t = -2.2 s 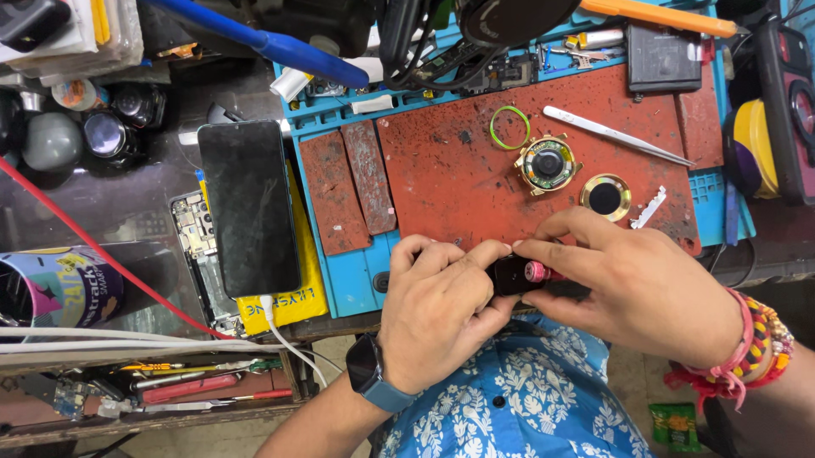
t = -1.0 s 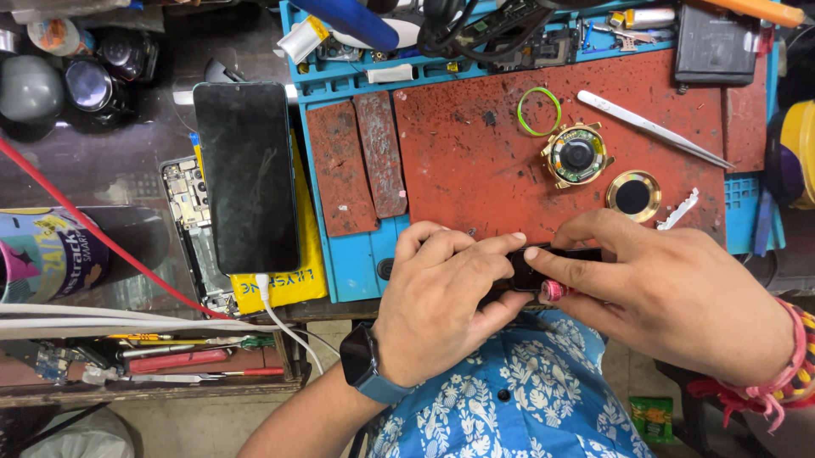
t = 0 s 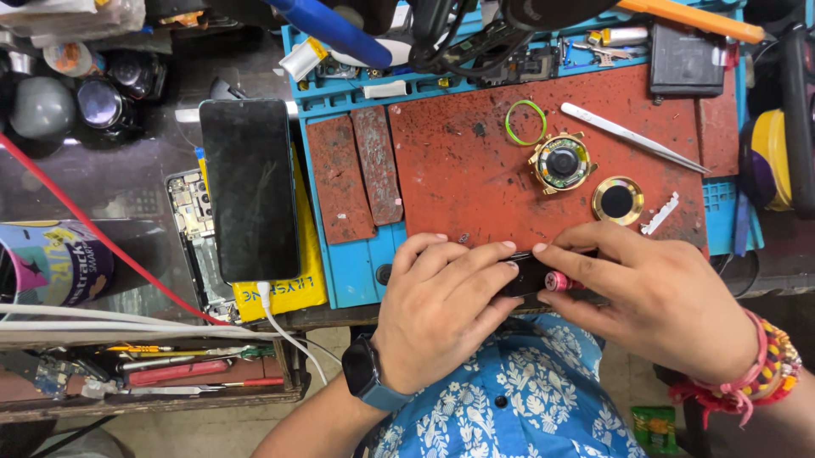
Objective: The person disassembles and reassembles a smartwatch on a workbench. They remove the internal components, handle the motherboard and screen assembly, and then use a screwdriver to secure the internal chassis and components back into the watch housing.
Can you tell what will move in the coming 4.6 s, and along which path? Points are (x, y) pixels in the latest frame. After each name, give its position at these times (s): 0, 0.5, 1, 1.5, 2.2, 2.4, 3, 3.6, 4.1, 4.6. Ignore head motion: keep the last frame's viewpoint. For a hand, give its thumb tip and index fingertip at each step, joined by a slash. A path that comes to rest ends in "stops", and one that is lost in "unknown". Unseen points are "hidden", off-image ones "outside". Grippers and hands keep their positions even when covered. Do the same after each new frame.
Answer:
red screwdriver with pink cap: (559, 281) (557, 291) (574, 338) (578, 323) (556, 284) (552, 281) (555, 293) (551, 269) (558, 269) (552, 260)
left hand: (513, 303)/(511, 269) (514, 312)/(509, 253) (491, 308)/(509, 246) (519, 273)/(523, 240) (501, 271)/(516, 248) (498, 297)/(515, 249) (513, 301)/(514, 260) (511, 306)/(513, 252) stops
right hand: (554, 301)/(544, 254) (549, 301)/(548, 267) (569, 326)/(559, 302) (563, 309)/(560, 293) (553, 288)/(548, 264) (552, 285)/(547, 258) (538, 305)/(538, 265) (544, 304)/(539, 249) (546, 304)/(553, 260) (542, 297)/(544, 250)

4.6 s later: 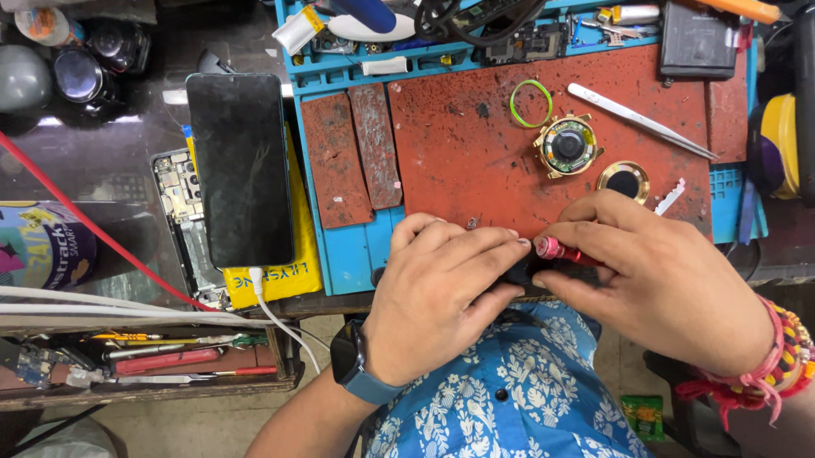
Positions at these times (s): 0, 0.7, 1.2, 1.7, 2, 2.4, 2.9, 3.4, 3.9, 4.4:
black smartwatch with strap: (525, 268) (528, 264) (535, 273) (531, 257) (529, 256) (529, 255) (525, 263) (550, 296) (555, 320) (549, 332)
red screwdriver with pink cap: (559, 249) (563, 272) (579, 303) (583, 278) (590, 270) (590, 263) (581, 289) (592, 347) (599, 358) (616, 395)
left hand: (515, 296)/(524, 243) (517, 284)/(516, 246) (521, 291)/(514, 270) (517, 276)/(510, 249) (509, 275)/(511, 247) (515, 276)/(511, 245) (515, 277)/(497, 227) (536, 332)/(530, 292) (546, 345)/(553, 312) (529, 338)/(532, 306)
right hand: (548, 288)/(551, 239) (546, 291)/(555, 255) (559, 294)/(568, 262) (557, 268)/(568, 247) (548, 270)/(569, 245) (549, 269)/(565, 242) (564, 293)/(555, 257) (579, 314)/(571, 282) (578, 334)/(578, 303) (593, 360)/(586, 346)

